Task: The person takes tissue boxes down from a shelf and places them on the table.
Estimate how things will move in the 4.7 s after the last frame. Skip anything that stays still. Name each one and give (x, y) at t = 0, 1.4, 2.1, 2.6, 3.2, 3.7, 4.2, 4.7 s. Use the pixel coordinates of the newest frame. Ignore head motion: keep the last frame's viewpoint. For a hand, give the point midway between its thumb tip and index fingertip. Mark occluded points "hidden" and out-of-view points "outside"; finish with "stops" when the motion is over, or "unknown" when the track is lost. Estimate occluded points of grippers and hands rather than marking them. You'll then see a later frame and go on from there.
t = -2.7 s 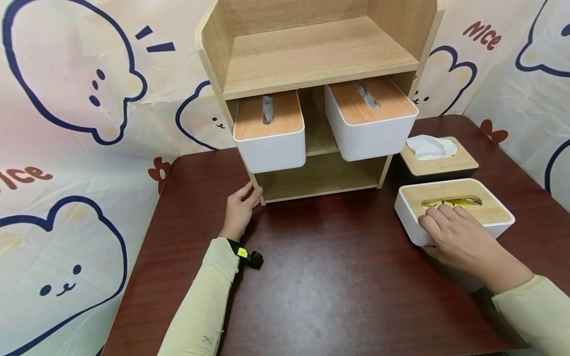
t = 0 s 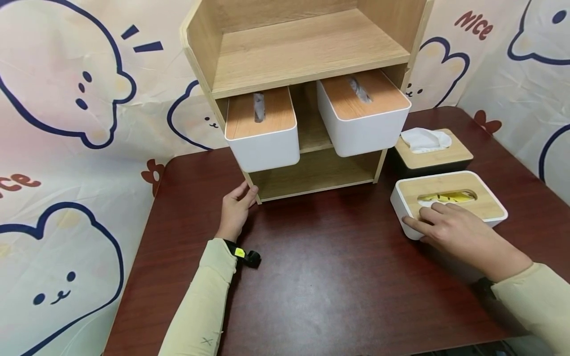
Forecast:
right hand: (406, 227) (407, 230) (401, 234) (400, 234) (404, 235) (402, 216) (414, 183) (411, 154)

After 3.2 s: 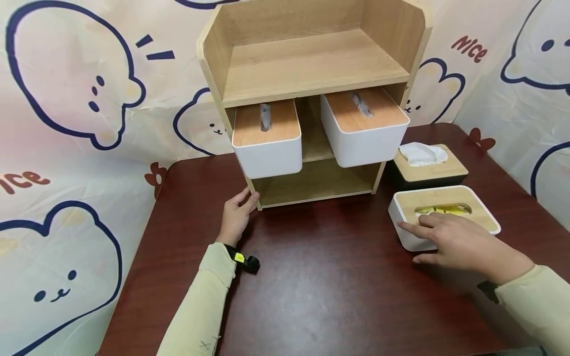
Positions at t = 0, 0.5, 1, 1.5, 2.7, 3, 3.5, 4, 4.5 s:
right hand: (401, 244) (399, 225) (411, 194) (409, 166) (390, 131) (388, 132) (386, 137) (382, 145) (378, 147)

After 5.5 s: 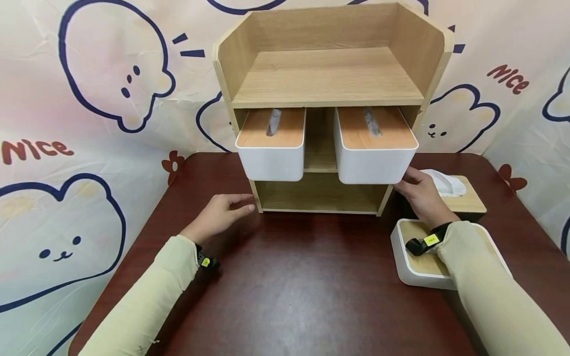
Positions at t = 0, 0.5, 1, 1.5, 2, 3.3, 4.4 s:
left hand: (249, 203) (251, 207) (254, 211) (265, 210) (276, 215) (326, 199) (368, 185)

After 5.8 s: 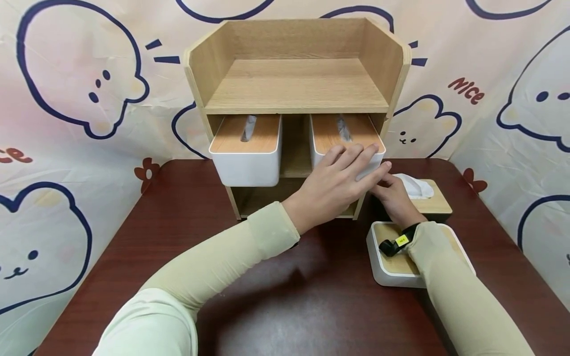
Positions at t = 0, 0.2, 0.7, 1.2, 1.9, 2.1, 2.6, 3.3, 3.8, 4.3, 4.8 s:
white tissue box with orange wooden lid: (346, 147) (346, 147) (345, 147) (336, 148) (324, 146) stops
left hand: (369, 169) (368, 170) (367, 169) (355, 170) (338, 169) (337, 169) (336, 173) (349, 163) (344, 152) (340, 155) (340, 154)

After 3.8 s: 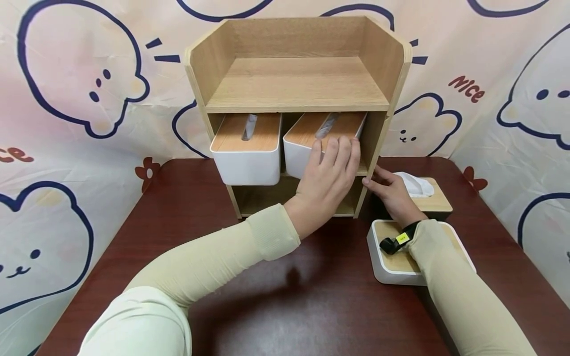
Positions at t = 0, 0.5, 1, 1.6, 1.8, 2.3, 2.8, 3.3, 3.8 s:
white tissue box with orange wooden lid: (322, 143) (323, 143) (323, 144) (325, 145) (325, 145) (325, 147) (327, 151) (326, 155) (327, 158)
left hand: (345, 150) (341, 153) (340, 153) (342, 155) (341, 157) (341, 161) (340, 169) (338, 178) (333, 183)

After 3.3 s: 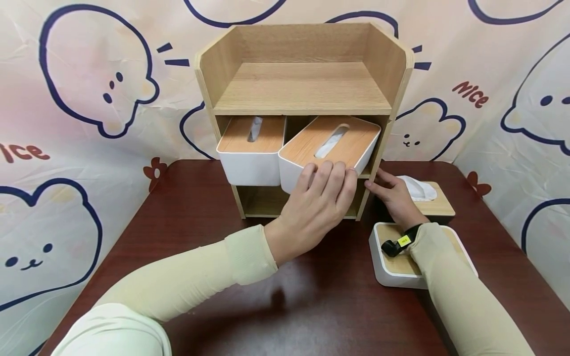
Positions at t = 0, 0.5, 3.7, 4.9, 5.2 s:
white tissue box with orange wooden lid: (330, 156) (330, 159) (334, 212) (314, 214) (311, 215)
left hand: (340, 179) (336, 183) (294, 233) (278, 237) (276, 237)

